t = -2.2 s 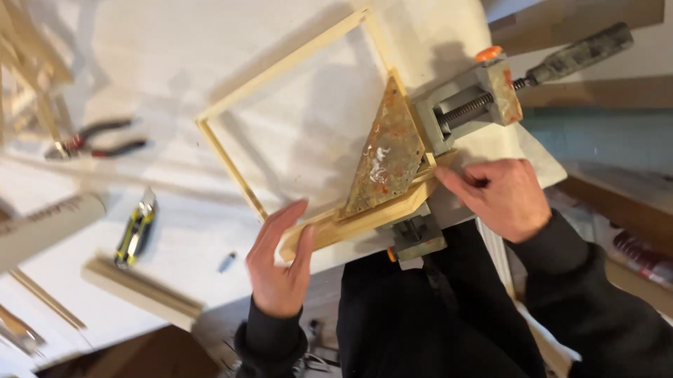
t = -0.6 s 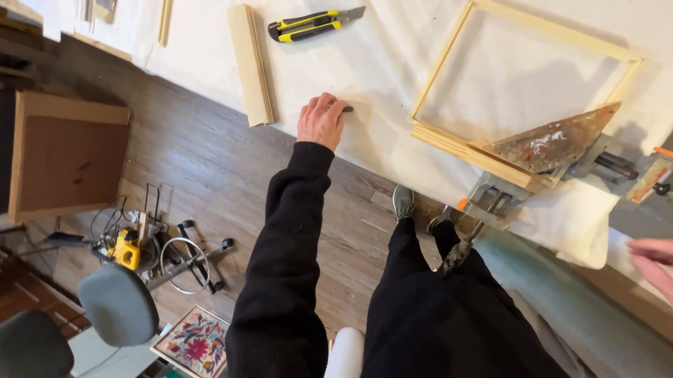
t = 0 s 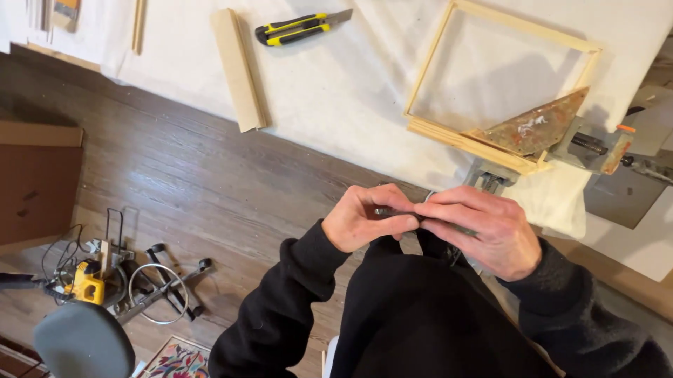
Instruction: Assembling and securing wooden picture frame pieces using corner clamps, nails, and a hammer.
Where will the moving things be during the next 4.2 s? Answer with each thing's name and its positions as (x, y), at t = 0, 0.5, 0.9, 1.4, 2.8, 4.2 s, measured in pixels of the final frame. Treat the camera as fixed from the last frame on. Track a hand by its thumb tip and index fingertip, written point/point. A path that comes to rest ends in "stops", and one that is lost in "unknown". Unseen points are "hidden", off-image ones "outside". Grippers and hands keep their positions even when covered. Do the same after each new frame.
small gray strip of nails: (391, 213) (425, 245) (380, 173) (347, 122) (342, 130) (342, 130)
left hand: (411, 222)/(417, 216) (433, 240)/(440, 237) (426, 222)/(438, 224) (362, 132)/(361, 122) (453, 254)/(440, 244) (582, 231)/(587, 221)
right hand: (430, 228)/(420, 205) (448, 249)/(448, 232) (471, 240)/(469, 234) (490, 221)/(490, 232) (455, 250)/(456, 251) (591, 241)/(590, 228)

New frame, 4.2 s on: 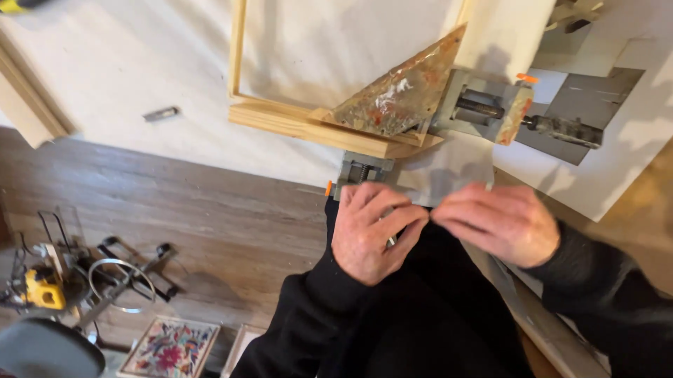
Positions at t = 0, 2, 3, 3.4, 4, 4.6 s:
wooden-handled hammer: hidden (609, 138) (446, 199) (450, 199) (480, 239) (460, 230)
left hand: (423, 221)/(422, 211) (408, 156)/(406, 150) (397, 151)/(394, 149) (397, 152)/(395, 149) (370, 165)/(363, 130) (362, 151)/(349, 116)
right hand: (444, 224)/(440, 210) (587, 213)/(577, 195) (471, 259)/(474, 236) (470, 261)/(474, 238) (480, 303)/(492, 274) (456, 291)/(460, 272)

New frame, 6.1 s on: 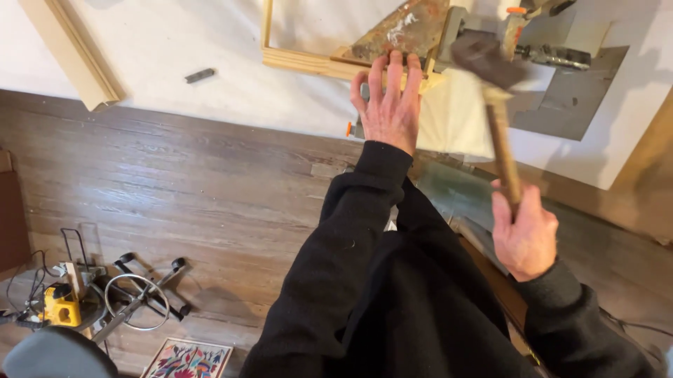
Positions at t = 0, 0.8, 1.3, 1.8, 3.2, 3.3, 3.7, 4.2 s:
wooden-handled hammer: (501, 134) (471, 124) (545, 83) hidden hidden hidden hidden hidden
black clamp screw handle: (557, 57) (557, 57) (557, 57) (557, 57) (586, 95) (582, 93) (592, 102) (587, 94)
black clamp screw handle: hidden hidden hidden (366, 212) (380, 204) stops
left hand: (411, 91)/(412, 56) (412, 87)/(411, 52) (416, 91)/(413, 51) (380, 213)/(353, 189) (394, 215)/(384, 224) (393, 210)/(387, 211) (387, 211)/(368, 204) (378, 216)/(382, 209)
right hand: (495, 194)/(503, 183) (492, 184)/(500, 177) (522, 185)/(527, 171) outside (550, 108)/(578, 94) (556, 106)/(581, 88) (594, 88)/(581, 123) (606, 91)/(588, 107)

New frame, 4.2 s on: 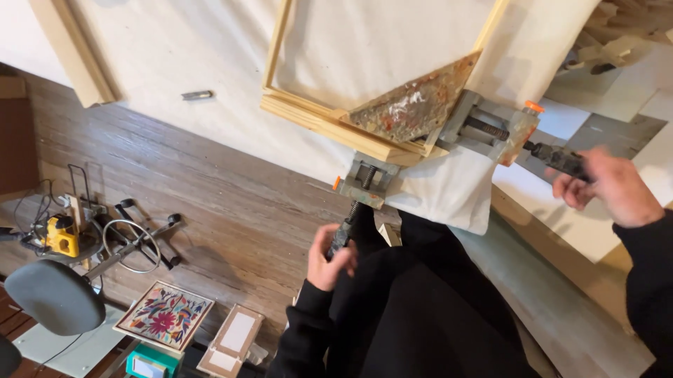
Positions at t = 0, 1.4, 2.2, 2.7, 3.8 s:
light wooden picture frame: (381, 53) (381, 53) (178, 52) outside outside
paint-stained triangular plate: (417, 104) (348, 48) outside stops
black clamp screw handle: (339, 242) (304, 268) stops
left hand: (339, 246)/(348, 236) (357, 98)/(297, 6) (107, 163)/outside unknown
right hand: (586, 159)/(567, 170) (507, 49)/(525, 8) outside outside unknown

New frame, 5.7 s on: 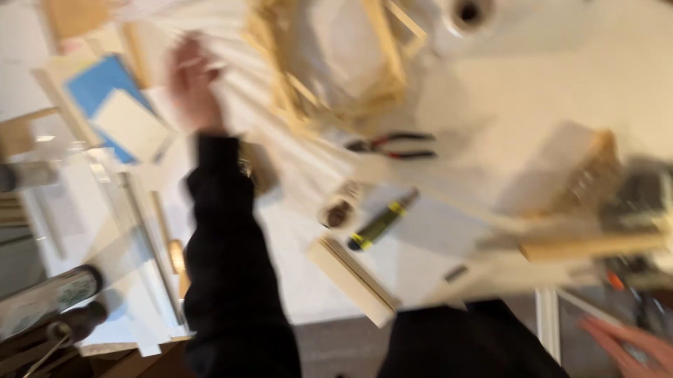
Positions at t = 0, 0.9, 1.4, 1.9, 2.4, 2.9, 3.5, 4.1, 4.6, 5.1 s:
yellow and black utility knife: (381, 220) (381, 220) (381, 220) (410, 195) outside outside outside outside outside outside
left hand: (197, 63)/(195, 45) outside outside/(605, 356) (404, 216)/(398, 190) outside/(669, 308) outside outside outside outside outside
right hand: (610, 315)/(607, 319) outside (588, 350)/(560, 323) (578, 326)/(568, 317) outside outside outside outside outside outside

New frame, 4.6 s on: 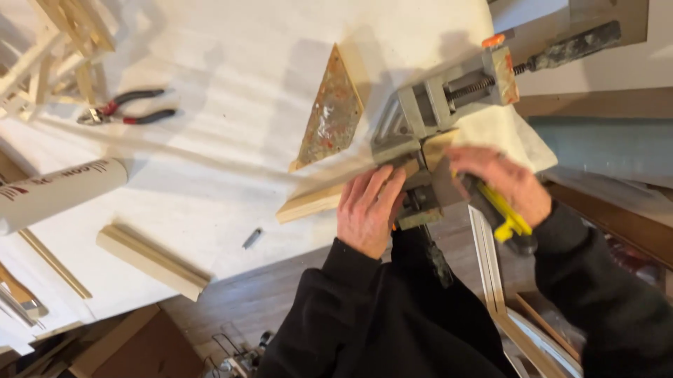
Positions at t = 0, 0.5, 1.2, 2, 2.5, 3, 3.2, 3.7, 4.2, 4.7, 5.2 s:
small gray strip of nails: (252, 238) (252, 238) (252, 238) (252, 238) (252, 238) (252, 238) (252, 238) (252, 238) (252, 238) (136, 222) (22, 219)
yellow and black utility knife: (492, 210) (493, 195) (533, 283) outside (109, 274) (133, 267) (129, 239) (48, 251) stops
left hand: (399, 190)/(401, 164) (398, 191)/(400, 166) (434, 268)/(424, 250) (186, 362)/(191, 313) (157, 235)/(171, 213) (204, 246)/(182, 211) (194, 218)/(159, 201) (263, 246)/(247, 225) (175, 242)/(162, 232) (91, 228)/(76, 224) outside
right hand: (464, 189)/(451, 164) (478, 179)/(450, 162) (491, 245)/(478, 217) (174, 349)/(151, 348) (310, 335)/(303, 317) (313, 340)/(308, 318) (307, 335)/(301, 315) (350, 326)/(341, 306) (372, 304)/(366, 284) (403, 247)/(396, 238) (422, 240)/(418, 229)

